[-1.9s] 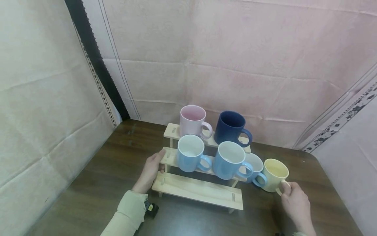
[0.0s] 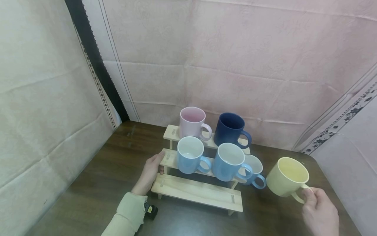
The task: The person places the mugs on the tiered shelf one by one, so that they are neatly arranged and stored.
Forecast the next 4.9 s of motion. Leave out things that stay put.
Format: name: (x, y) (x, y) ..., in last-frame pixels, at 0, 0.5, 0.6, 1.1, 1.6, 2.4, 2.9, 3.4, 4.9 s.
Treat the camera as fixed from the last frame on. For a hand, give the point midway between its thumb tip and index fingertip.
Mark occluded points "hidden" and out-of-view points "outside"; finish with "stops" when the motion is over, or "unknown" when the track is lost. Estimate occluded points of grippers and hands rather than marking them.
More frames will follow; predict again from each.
yellow mug: (287, 177) (286, 177) (285, 177) (277, 179) (274, 181) (249, 186) (232, 186) (221, 187) (203, 189)
right hand: (306, 190) (305, 191) (305, 191) (298, 193) (295, 194) (270, 197) (250, 195) (238, 195) (219, 195)

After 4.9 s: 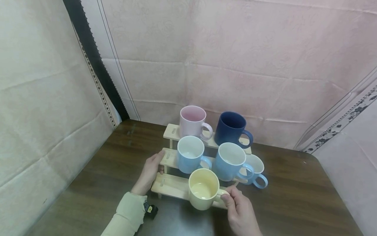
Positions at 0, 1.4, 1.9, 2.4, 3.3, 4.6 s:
yellow mug: (204, 189) (190, 188) stops
right hand: (219, 195) (206, 196) (205, 195) (204, 194) (250, 178) (261, 179)

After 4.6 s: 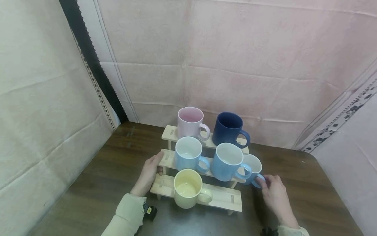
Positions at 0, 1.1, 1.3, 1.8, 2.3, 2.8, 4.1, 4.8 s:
light blue mug: (252, 169) (251, 172) (252, 172) (260, 173) (270, 176) (280, 184) (247, 196) (231, 195)
right hand: (259, 178) (261, 180) (263, 181) (274, 183) (287, 190) (300, 197) (266, 206) (249, 204)

